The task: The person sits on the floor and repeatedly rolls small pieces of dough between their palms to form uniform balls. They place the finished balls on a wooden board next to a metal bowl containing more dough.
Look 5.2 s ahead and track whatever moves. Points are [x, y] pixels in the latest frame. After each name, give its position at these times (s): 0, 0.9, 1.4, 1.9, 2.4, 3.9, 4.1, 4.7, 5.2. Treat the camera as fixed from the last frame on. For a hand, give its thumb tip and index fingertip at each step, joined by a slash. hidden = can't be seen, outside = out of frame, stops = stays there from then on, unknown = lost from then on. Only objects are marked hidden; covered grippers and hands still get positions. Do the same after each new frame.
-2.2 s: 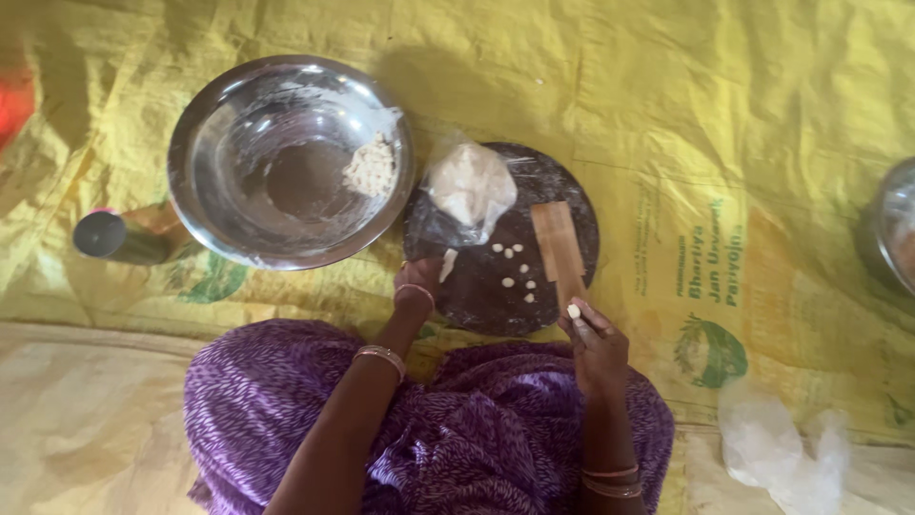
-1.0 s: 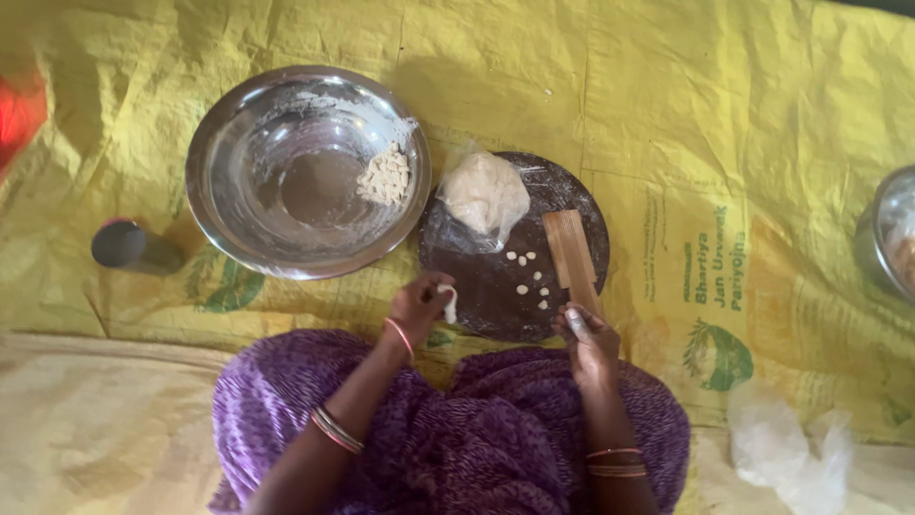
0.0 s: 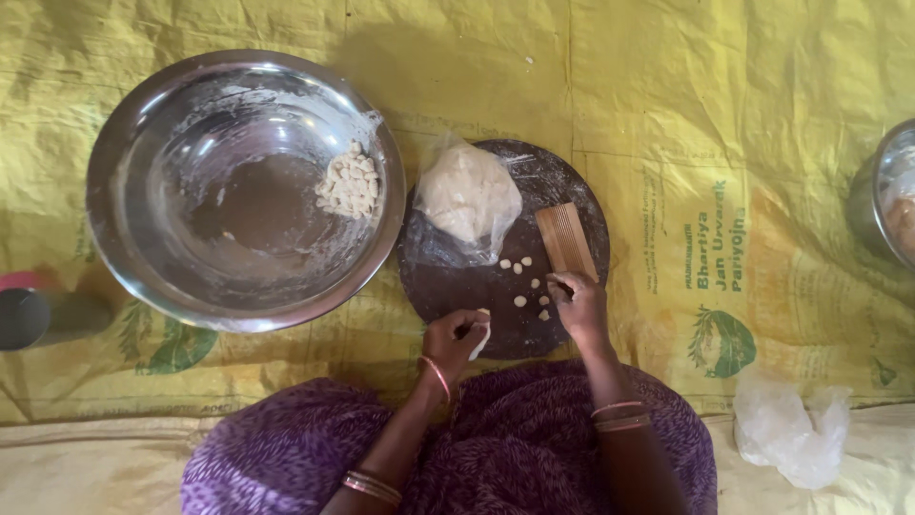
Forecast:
strip of white dough: [480, 335] [481, 338] [479, 337] [454, 339] [480, 381] [493, 365] [480, 346] [473, 344] [476, 333]
left hand: [483, 330]/[484, 320] [490, 329]/[480, 319] [481, 331]/[463, 310] [459, 335]/[459, 324] [501, 389]/[483, 373] [486, 359]/[486, 337] [500, 359]/[485, 328] [499, 352]/[477, 317] [498, 344]/[483, 316]
right hand: [550, 287]/[550, 276] [538, 320]/[556, 303] [538, 296]/[557, 274] [488, 389]/[477, 374] [484, 408]/[486, 386] [538, 361]/[529, 359] [515, 366]/[504, 355] [503, 355]/[500, 342] [504, 345]/[499, 331]

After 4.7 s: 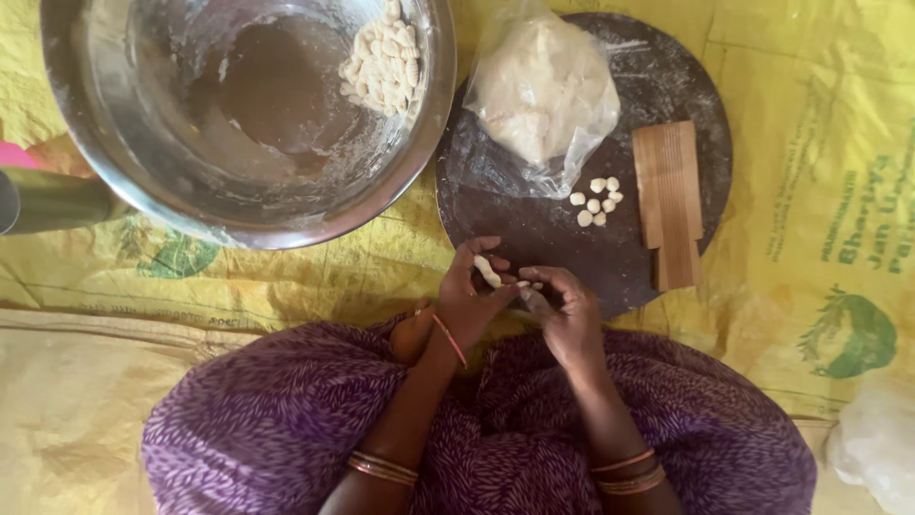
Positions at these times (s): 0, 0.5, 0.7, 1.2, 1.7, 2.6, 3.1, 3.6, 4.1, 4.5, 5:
strip of white dough: [488, 272] [493, 259] [499, 256] [506, 264] [509, 285] hidden hidden hidden hidden [505, 276] [496, 282]
left hand: [519, 288]/[498, 240] [519, 278]/[506, 239] [522, 277]/[512, 241] [528, 276]/[522, 241] [521, 287]/[519, 255] [524, 311]/[525, 299] [523, 290]/[520, 278] [573, 299]/[564, 276] [563, 284]/[560, 276] [512, 265]/[522, 240] [472, 254]/[550, 257]
right hand: [524, 292]/[523, 275] [527, 280]/[524, 262] [545, 275]/[541, 265] [568, 274]/[564, 255] [547, 284]/[541, 275] [534, 288]/[525, 294] [532, 293]/[533, 282] [570, 265]/[570, 255] [570, 272]/[571, 261] [585, 303]/[591, 289] [460, 368]/[486, 308]

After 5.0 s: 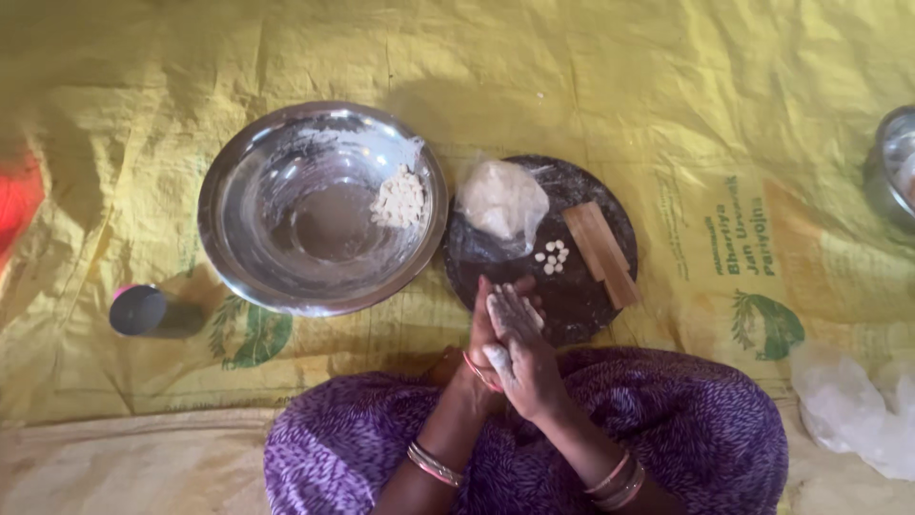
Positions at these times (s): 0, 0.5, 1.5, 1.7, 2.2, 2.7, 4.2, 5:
strip of white dough: [500, 308] [493, 303] [504, 310] [499, 306] [485, 295] [500, 305] [509, 324] hidden
small dough ball: hidden hidden hidden hidden [595, 280] [571, 272] stops
left hand: [480, 281]/[529, 280] [429, 293]/[484, 277] [423, 295]/[456, 276] [443, 304]/[475, 283] [418, 277]/[464, 261] [496, 303]/[483, 275] [528, 325]/[525, 327] [527, 310]/[524, 301]
right hand: [490, 345]/[497, 301] [452, 384]/[455, 325] [434, 343]/[422, 307] [472, 319]/[456, 290] [599, 289]/[596, 278] [602, 293]/[600, 285] [532, 329]/[533, 320] [551, 317]/[545, 299]

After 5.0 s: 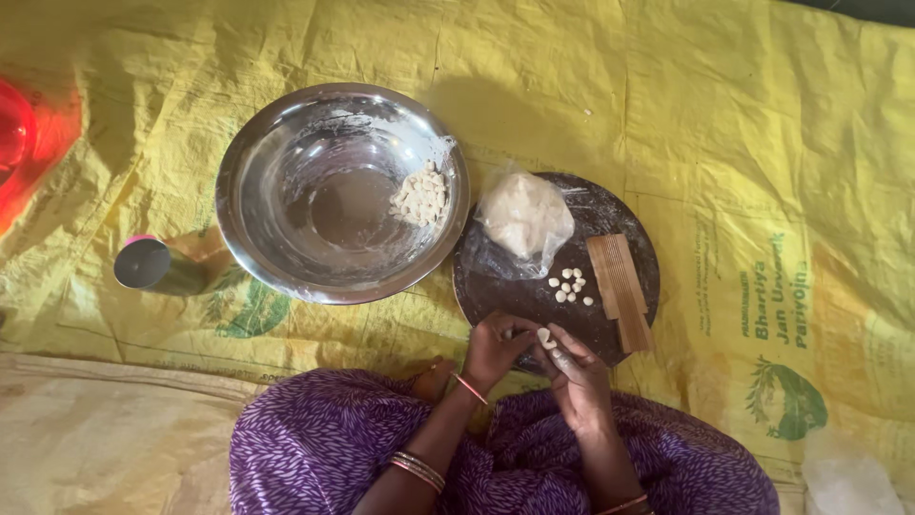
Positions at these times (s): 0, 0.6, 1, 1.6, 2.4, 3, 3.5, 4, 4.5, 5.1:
small dough ball: [546, 338] [542, 341] [549, 335] [544, 346] [588, 331] hidden hidden [585, 309] [585, 292] [585, 292]
left hand: [532, 336]/[532, 326] [539, 341]/[537, 335] [536, 345]/[544, 332] [528, 341]/[535, 333] [544, 348]/[556, 342] [505, 327]/[503, 302] [505, 326]/[515, 319] [506, 329]/[515, 323] [524, 345]/[516, 321] [520, 333]/[522, 319]
right hand: [556, 349]/[554, 328] [550, 352]/[554, 334] [551, 346]/[555, 335] [540, 354]/[547, 341] [587, 340]/[588, 328] [588, 340]/[590, 331] [601, 314]/[599, 311] [590, 301]/[594, 295] [606, 310]/[609, 302] [537, 352]/[540, 339]

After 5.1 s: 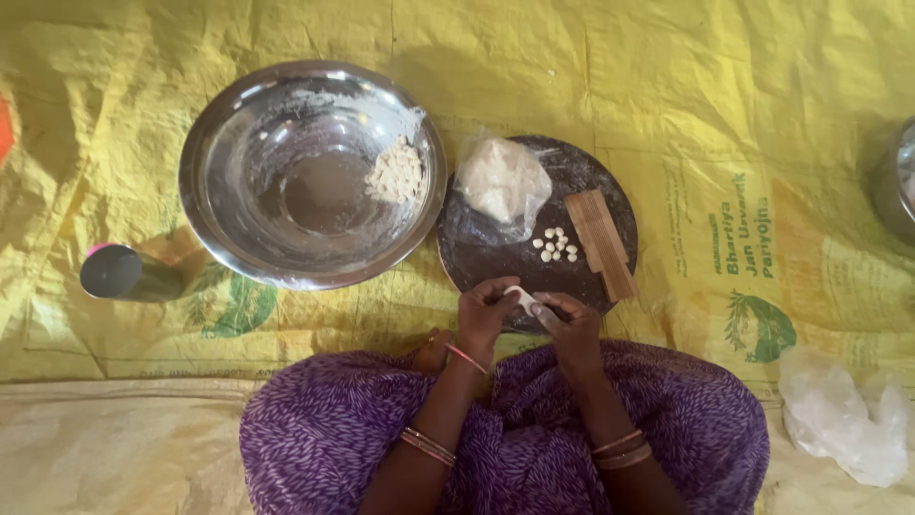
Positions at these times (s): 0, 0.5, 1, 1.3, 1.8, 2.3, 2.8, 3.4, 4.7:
strip of white dough: [520, 296] [522, 294] hidden hidden hidden hidden [479, 290] [500, 303] hidden
small oval dough ball: hidden hidden hidden [567, 317] [560, 328] [544, 335] hidden hidden hidden
left hand: [516, 296]/[515, 283] [501, 277]/[505, 266] [531, 309]/[539, 279] [552, 324]/[556, 297] [544, 327]/[545, 317] [501, 303]/[508, 302] [433, 267]/[476, 256] [441, 287]/[487, 261] [442, 281]/[472, 263]
right hand: [535, 312]/[536, 299] [545, 319]/[546, 305] [532, 320]/[536, 299] [558, 323]/[562, 305] [551, 333]/[553, 320] [548, 338]/[544, 325] [488, 350]/[476, 334] [427, 350]/[428, 284] [468, 354]/[458, 313]

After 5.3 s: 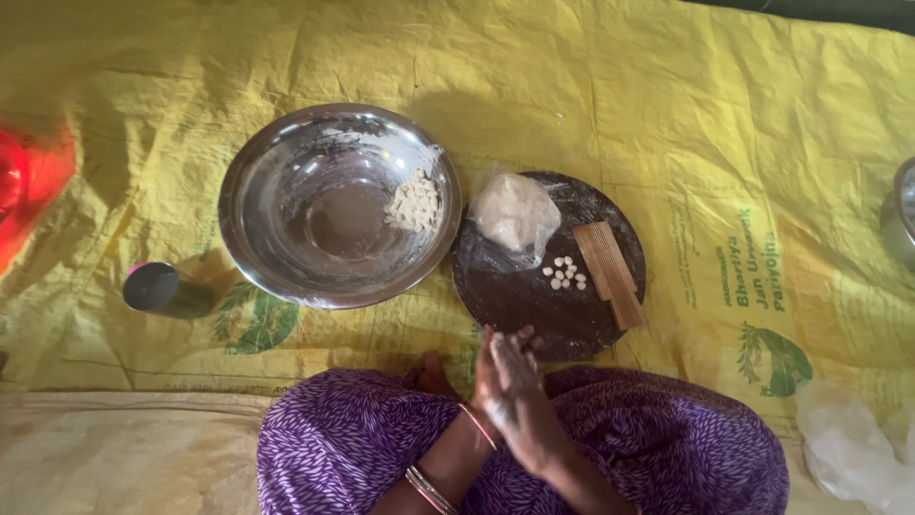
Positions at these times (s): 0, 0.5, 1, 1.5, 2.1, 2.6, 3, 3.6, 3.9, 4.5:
strip of white dough: hidden [516, 359] [537, 340] [551, 341] [560, 342] [560, 347] [560, 347] [547, 341] [535, 337] [512, 325]
left hand: [475, 367]/[503, 328] [468, 336]/[508, 329] [535, 337]/[531, 326] [550, 346]/[542, 330] [564, 355]/[564, 328] [561, 360]/[571, 344] [563, 354]/[575, 344] [553, 345]/[558, 348] [537, 337]/[538, 343] [520, 330]/[525, 304]
right hand: [497, 381]/[493, 332] [510, 404]/[496, 379] [592, 321]/[589, 311] [562, 356]/[558, 340] [574, 348]/[564, 344] [572, 353]/[561, 351] [572, 354]/[564, 352] [560, 356]/[552, 352] [553, 375]/[548, 371] [527, 366]/[523, 360]

